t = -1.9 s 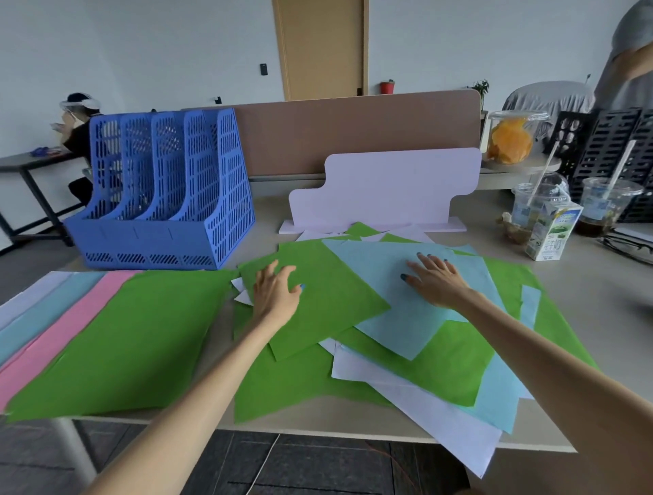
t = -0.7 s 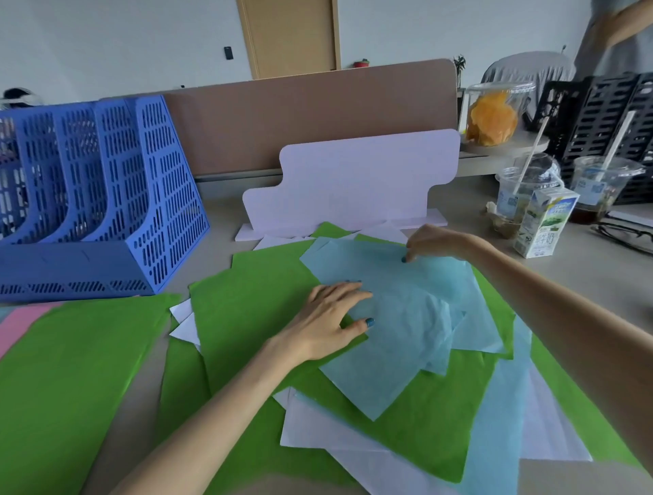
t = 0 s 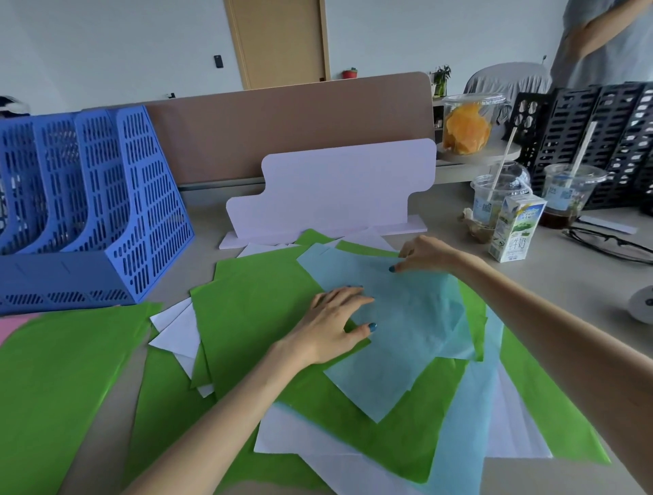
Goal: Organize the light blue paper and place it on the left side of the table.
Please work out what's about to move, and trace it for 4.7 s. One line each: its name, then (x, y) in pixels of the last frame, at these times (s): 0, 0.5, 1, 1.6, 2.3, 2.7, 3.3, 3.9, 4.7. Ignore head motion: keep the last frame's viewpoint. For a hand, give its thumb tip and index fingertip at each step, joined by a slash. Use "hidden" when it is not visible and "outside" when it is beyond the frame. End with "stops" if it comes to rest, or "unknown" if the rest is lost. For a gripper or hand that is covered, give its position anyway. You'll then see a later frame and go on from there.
light blue paper stack: (391, 316) (394, 312) (361, 295) (387, 302) (382, 327) (386, 343) (394, 342) (394, 348) (365, 324)
single light blue sheet: (466, 418) (466, 418) (466, 418) (466, 418) (466, 418) (466, 418) (466, 418) (490, 384) (501, 384)
loose green sheets: (403, 434) (403, 434) (403, 434) (403, 434) (403, 434) (403, 434) hidden hidden (500, 295)
left hand: (372, 321)/(374, 294) (370, 325)/(368, 286) (296, 313)/(293, 289) (341, 312)/(337, 313) (322, 338)/(338, 328) (330, 347)/(324, 333) (328, 356)/(332, 335) (318, 356)/(325, 348) (303, 349)/(311, 323)
right hand: (391, 270)/(405, 265) (392, 282)/(389, 275) (409, 287)/(398, 277) (429, 308)/(428, 298) (466, 318)/(462, 326) (453, 336)/(455, 344) (508, 317)/(513, 309) (505, 322)/(505, 307) (532, 302)/(526, 321)

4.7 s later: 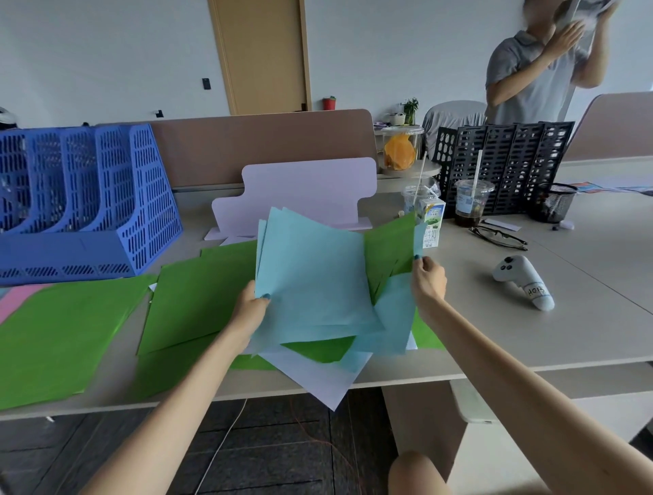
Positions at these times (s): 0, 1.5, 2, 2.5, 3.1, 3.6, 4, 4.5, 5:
light blue paper stack: (311, 281) (299, 296) (289, 293) (293, 300) (293, 300) (293, 300) (304, 313) (297, 308) (298, 307)
single light blue sheet: (394, 311) (362, 322) (381, 293) (422, 275) (441, 297) (340, 306) (308, 310) (299, 308) (300, 307)
loose green sheets: (388, 250) (358, 255) (302, 341) stops
left hand: (266, 297)/(273, 281) (258, 297)/(254, 288) (318, 303)/(326, 279) (388, 295)/(385, 264) (388, 268)/(390, 253) (295, 287)/(295, 288) (261, 296)/(257, 296) (250, 294)/(237, 290) (262, 291)/(240, 289)
right hand: (420, 263)/(414, 274) (374, 286)/(382, 282) (396, 252)/(404, 252) (441, 258)/(453, 252) (475, 266)/(475, 255) (386, 299)/(396, 277) (346, 306)/(344, 287) (329, 318)/(339, 286) (330, 319)/(338, 288)

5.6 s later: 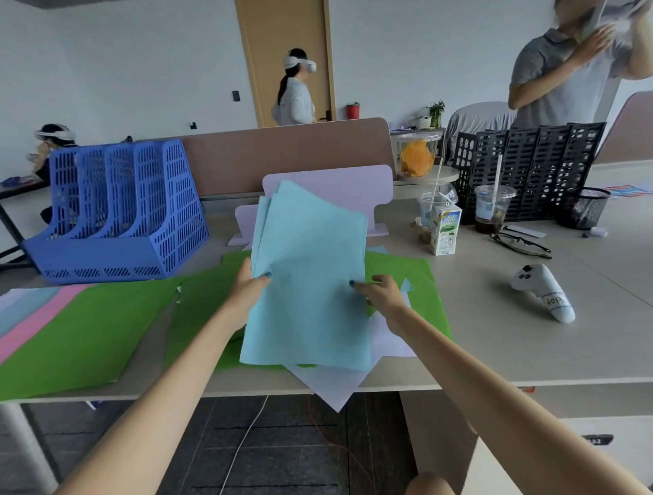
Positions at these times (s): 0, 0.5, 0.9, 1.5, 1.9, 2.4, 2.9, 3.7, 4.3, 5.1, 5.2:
light blue paper stack: (308, 278) (319, 218) (331, 225) (333, 243) (335, 243) (268, 270) (157, 313) (46, 313) outside outside outside
pink paper stack: (39, 320) (39, 320) (39, 320) (39, 320) (39, 320) (39, 320) (39, 320) (39, 320) (39, 320) (39, 320) outside
left hand: (270, 273)/(267, 259) (282, 237)/(277, 218) (283, 220)/(282, 200) (280, 216)/(281, 204) (281, 233)/(278, 223) (224, 266)/(223, 259) (122, 333)/(137, 329) outside/(14, 340) outside outside outside
right hand: (348, 284)/(367, 286) (357, 247)/(357, 239) (360, 234)/(360, 226) (362, 232)/(363, 224) (365, 259)/(363, 254) (302, 271)/(299, 268) (188, 301)/(194, 296) (98, 325)/(101, 315) (6, 358)/(31, 321) outside outside

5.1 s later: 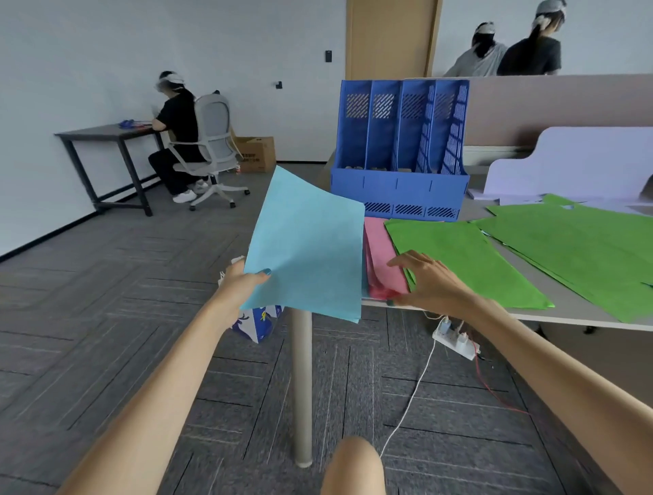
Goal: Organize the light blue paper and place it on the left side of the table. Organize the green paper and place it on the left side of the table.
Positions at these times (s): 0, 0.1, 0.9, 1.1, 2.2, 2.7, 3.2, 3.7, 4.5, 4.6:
light blue paper stack: (308, 250) (309, 248) (307, 243) (309, 247) (374, 255) (352, 262) (331, 247) stops
pink paper stack: (382, 257) (381, 258) (380, 249) (382, 253) (436, 222) (386, 244) (376, 254) stops
neat green paper stack: (464, 262) (464, 262) (466, 262) (464, 262) (520, 282) (471, 258) (453, 266) stops
left hand: (268, 271)/(270, 260) (268, 270)/(269, 259) (269, 268)/(268, 261) (273, 269)/(271, 262) (349, 257)/(351, 253) (335, 260)/(322, 255) (363, 254)/(367, 252) (458, 246)/(463, 243) (577, 276)/(583, 272) (587, 284)/(596, 280)
right hand: (387, 303)/(387, 262) (391, 291)/(391, 261) (392, 283)/(391, 267) (397, 293)/(396, 273) (481, 245)/(469, 233) (438, 273)/(418, 258) (408, 297)/(410, 268) (504, 253)/(490, 247) outside/(647, 284) outside

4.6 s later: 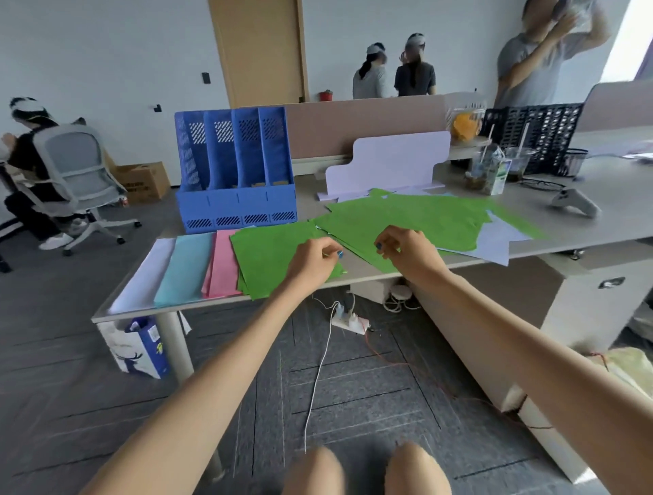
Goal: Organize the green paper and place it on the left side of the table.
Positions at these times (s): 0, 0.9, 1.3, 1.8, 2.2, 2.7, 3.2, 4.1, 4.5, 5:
bunch of green sheets: (367, 223) (367, 223) (367, 223) (393, 222) (398, 225) (395, 226) (401, 208) (391, 208) (396, 225) (396, 231)
left hand: (335, 253)/(342, 249) (365, 241)/(350, 238) (372, 235)/(359, 227) (390, 230)/(381, 221) (380, 217)/(365, 213) (369, 223)/(361, 214) (375, 212)/(357, 208) (356, 207)/(351, 199) (363, 208)/(359, 203) (369, 217)/(369, 213)
right hand: (389, 244)/(376, 246) (410, 226)/(406, 216) (413, 221)/(408, 215) (436, 215)/(434, 210) (437, 206)/(439, 202) (431, 198)/(438, 199) (431, 206)/(433, 202) (442, 201)/(436, 195) (432, 197)/(426, 196) (433, 189)/(424, 200)

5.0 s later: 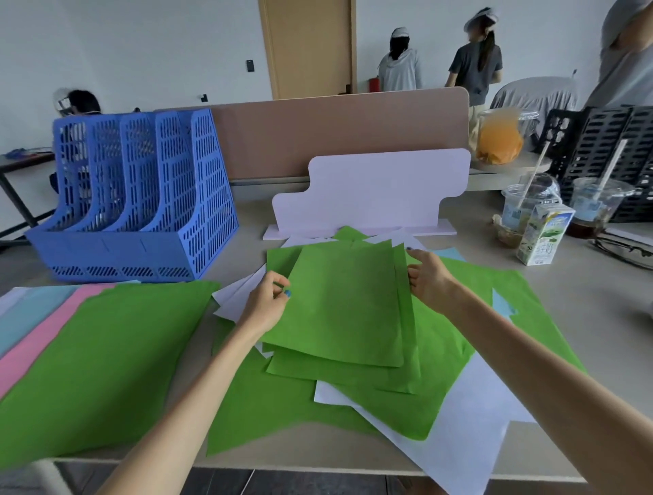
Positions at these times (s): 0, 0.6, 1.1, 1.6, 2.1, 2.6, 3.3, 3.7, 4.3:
bunch of green sheets: (342, 311) (341, 299) (317, 291) (317, 292) (317, 294) (319, 297) (282, 267) (283, 298) (333, 302)
loose green sheets: (434, 362) (434, 362) (434, 362) (434, 362) (434, 362) (434, 362) (409, 335) (409, 337) (432, 345)
left hand: (283, 293)/(287, 285) (287, 292)/(274, 280) (268, 296)/(262, 293) (280, 279)/(258, 274) (280, 284)/(265, 276) (287, 277)/(276, 276) (228, 260)/(215, 244) (239, 290)/(227, 281) (298, 304)/(290, 297)
right hand: (404, 254)/(393, 267) (397, 285)/(384, 266) (354, 273)/(355, 256) (348, 292)/(357, 267) (350, 296)/(362, 264) (405, 272)/(411, 268) (391, 297)/(410, 279) (374, 301)/(377, 278) (411, 273)/(416, 263)

